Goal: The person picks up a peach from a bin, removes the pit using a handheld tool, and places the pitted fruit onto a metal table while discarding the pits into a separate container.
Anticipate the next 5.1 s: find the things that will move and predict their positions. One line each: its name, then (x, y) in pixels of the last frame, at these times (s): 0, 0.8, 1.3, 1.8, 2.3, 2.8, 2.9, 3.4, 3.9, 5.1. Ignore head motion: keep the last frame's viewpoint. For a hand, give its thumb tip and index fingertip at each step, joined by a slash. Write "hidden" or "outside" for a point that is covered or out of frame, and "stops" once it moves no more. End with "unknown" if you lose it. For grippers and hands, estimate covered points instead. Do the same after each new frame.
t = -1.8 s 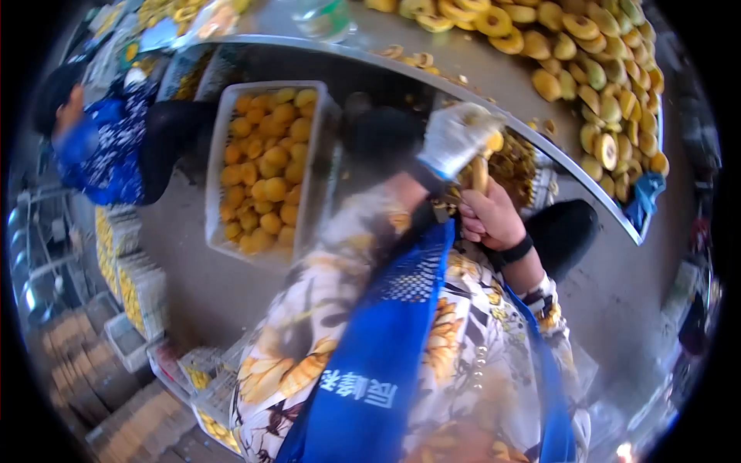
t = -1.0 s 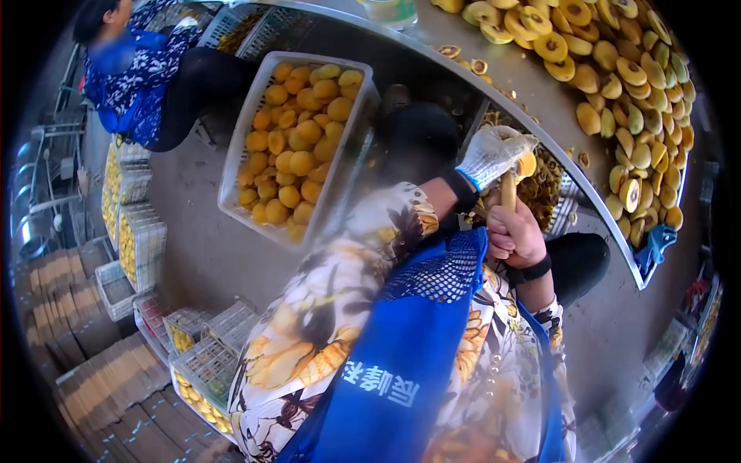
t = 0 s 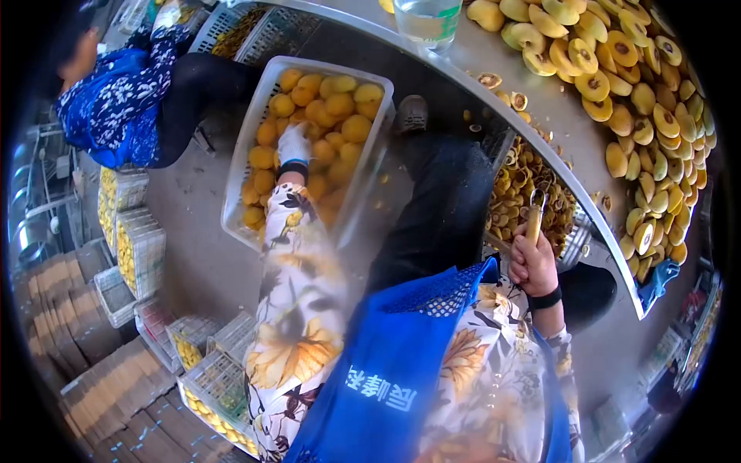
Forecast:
wooden-handled pitting tool: (534, 220) (599, 265) (608, 285) (619, 239) (566, 241) (562, 246) (560, 246) (560, 242) (573, 247) (558, 254)
yellow peach half: hidden (635, 182) (631, 196) (602, 242) (576, 231) (575, 234) (568, 229) (575, 228) (595, 237) (578, 235)
left hand: (305, 136)/(307, 124) (628, 186)/(629, 181) (629, 205)/(626, 177) (618, 242)/(604, 229) (582, 205)/(587, 212) (584, 214)/(584, 210) (582, 226)/(577, 213) (581, 213)/(582, 213) (607, 217)/(601, 212) (594, 210)/(590, 213)
right hand: (519, 237)/(519, 233) (584, 273)/(586, 265) (594, 294)/(596, 286) (607, 254)/(614, 229) (556, 260)/(567, 249) (549, 269)/(561, 264) (549, 271)/(559, 265) (547, 266)/(559, 261) (561, 267)/(565, 264) (543, 272)/(541, 271)

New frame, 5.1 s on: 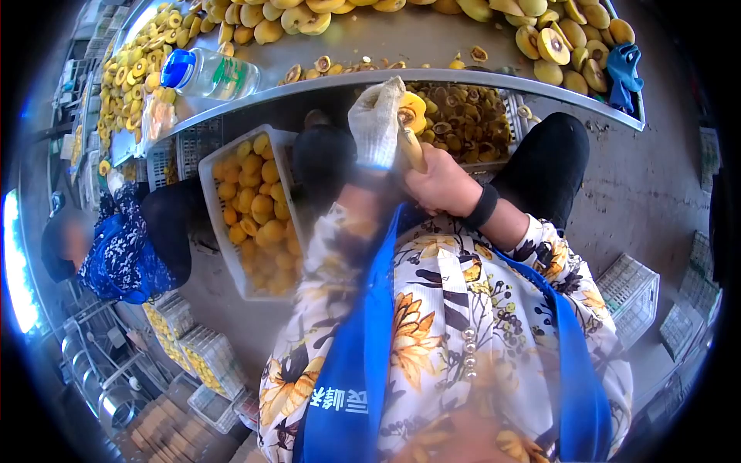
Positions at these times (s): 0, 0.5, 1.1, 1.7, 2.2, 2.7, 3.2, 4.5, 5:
wooden-handled pitting tool: (411, 147) (446, 100) (416, 97) (379, 132) (368, 141) (393, 135) (442, 148) (464, 168) (443, 146)
yellow peach half: (410, 113) (381, 100) (369, 126) (201, 195) hidden hidden hidden hidden hidden
yellow peach half: hidden hidden hidden hidden hidden hidden hidden (426, 179) (428, 149)
left hand: (395, 81)/(406, 85) (354, 81)/(379, 85) (371, 112)/(375, 105) (183, 193)/(191, 187) (232, 194)/(224, 195) (209, 168)/(210, 177) outside (414, 177)/(422, 148) (409, 144)/(419, 128)
right hand: (408, 175)/(408, 175) (422, 117)/(426, 110) (398, 126)/(405, 118) (374, 145)/(382, 133) (363, 152)/(370, 143) (387, 151)/(401, 142) (447, 167)/(447, 148) (450, 188)/(466, 175) (430, 169)/(442, 161)

